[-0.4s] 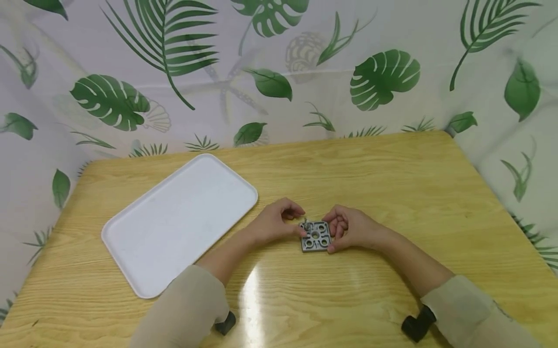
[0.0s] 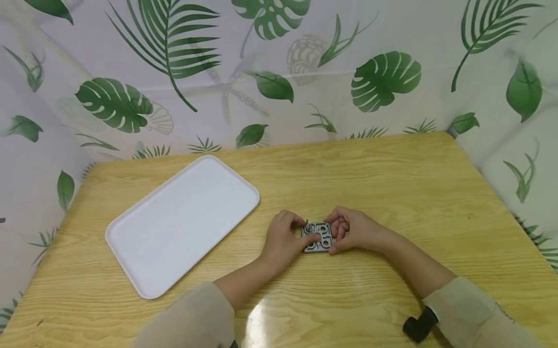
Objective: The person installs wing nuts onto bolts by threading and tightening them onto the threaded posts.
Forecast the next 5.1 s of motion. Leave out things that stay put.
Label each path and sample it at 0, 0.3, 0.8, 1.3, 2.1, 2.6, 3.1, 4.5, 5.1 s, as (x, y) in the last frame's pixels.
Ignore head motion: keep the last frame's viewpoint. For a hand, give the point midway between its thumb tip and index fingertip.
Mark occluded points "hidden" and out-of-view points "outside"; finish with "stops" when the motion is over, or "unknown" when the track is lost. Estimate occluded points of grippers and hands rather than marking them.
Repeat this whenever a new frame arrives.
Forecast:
left hand: (318, 226) (318, 224) (319, 225) (316, 219) (319, 223) (318, 224) (313, 218) (317, 221) (311, 217)

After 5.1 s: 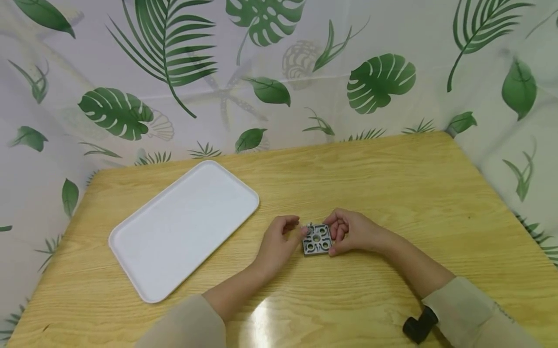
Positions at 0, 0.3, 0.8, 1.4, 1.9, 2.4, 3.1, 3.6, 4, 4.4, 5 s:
left hand: (311, 219) (318, 228) (318, 225) (314, 223) (317, 227) (316, 225) (317, 220) (317, 231) (317, 227) (317, 225) (307, 215)

